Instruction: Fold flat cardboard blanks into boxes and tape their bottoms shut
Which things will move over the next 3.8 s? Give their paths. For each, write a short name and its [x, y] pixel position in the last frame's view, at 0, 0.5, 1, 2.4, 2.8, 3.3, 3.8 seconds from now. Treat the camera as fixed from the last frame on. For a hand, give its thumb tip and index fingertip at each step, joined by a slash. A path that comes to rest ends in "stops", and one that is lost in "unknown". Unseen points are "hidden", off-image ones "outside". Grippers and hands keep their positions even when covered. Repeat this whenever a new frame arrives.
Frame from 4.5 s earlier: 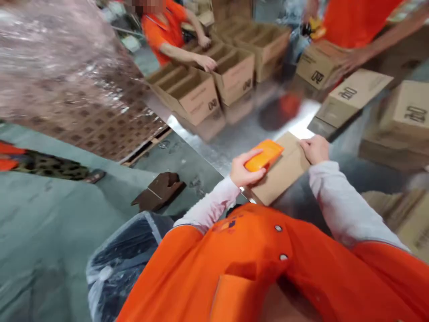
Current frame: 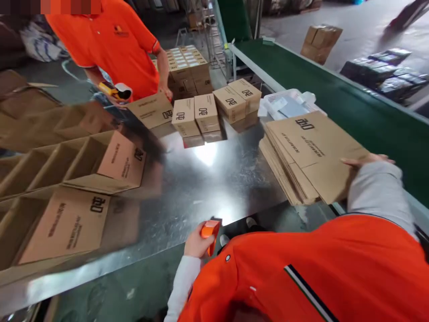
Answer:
orange tape dispenser: [210, 233] [219, 225] hidden [185, 196] [169, 203] [176, 198] [203, 196]
brown cardboard box: hidden hidden [239, 169] [216, 185] [213, 190] [215, 190] [216, 189]
left hand: [212, 236]/[208, 223] [224, 231]/[216, 216] [206, 169]/[200, 177] [204, 203]/[204, 201] [193, 207]/[190, 198] [196, 210]/[167, 192] [210, 211]/[194, 200]

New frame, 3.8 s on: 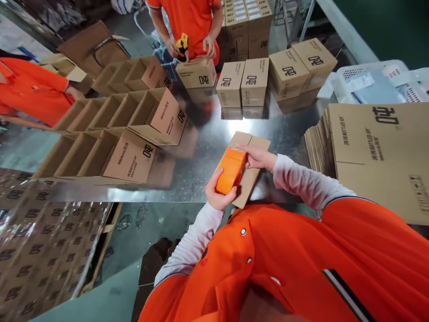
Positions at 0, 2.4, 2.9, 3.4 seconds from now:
orange tape dispenser: [231, 170] [239, 160] stops
left hand: [234, 186]/[221, 171] [247, 167]/[240, 148] [242, 167]/[236, 148] [241, 167]/[236, 149]

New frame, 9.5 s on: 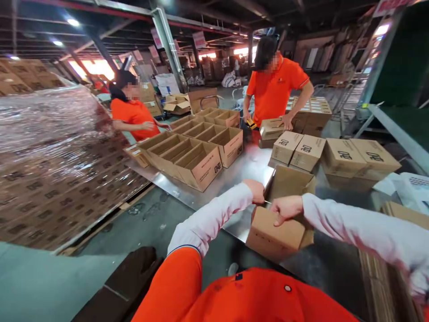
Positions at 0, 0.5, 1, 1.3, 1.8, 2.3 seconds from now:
orange tape dispenser: hidden hidden [262, 191] [257, 186] [281, 190] [288, 204]
brown cardboard box: [283, 213] [281, 209] [296, 215] [289, 209] [292, 213] [298, 212]
left hand: [259, 201]/[259, 198] [255, 199]/[259, 194] [273, 208]/[272, 208] [265, 202]/[266, 194] [283, 206]/[275, 184] [286, 220]/[283, 200]
right hand: [266, 224]/[274, 220] [283, 183]/[293, 182] [304, 222]/[292, 207] [279, 209]/[275, 198] [285, 207]/[275, 205] [292, 188]/[296, 198]

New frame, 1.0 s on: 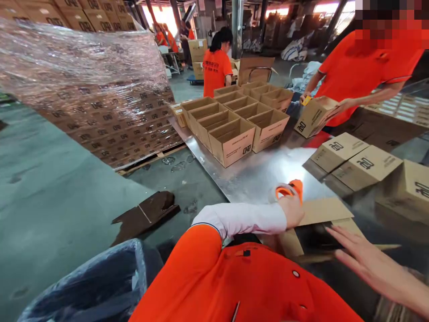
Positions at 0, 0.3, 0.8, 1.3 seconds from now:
orange tape dispenser: [290, 191] [286, 183] [318, 199] [318, 217]
brown cardboard box: [322, 231] [315, 221] [315, 226] [326, 229]
left hand: [297, 212]/[295, 212] [289, 203]/[293, 195] [314, 217]/[312, 190] [309, 231]/[313, 210]
right hand: [329, 242]/[320, 221] [303, 216]/[302, 203] [310, 216]/[298, 210] [331, 202]/[331, 215]

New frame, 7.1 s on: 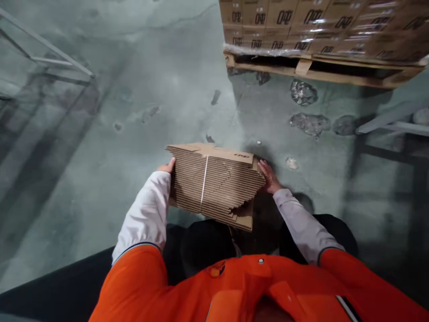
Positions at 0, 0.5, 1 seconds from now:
strapped bundle of flat cardboard: [213, 183] [215, 178] [216, 173]

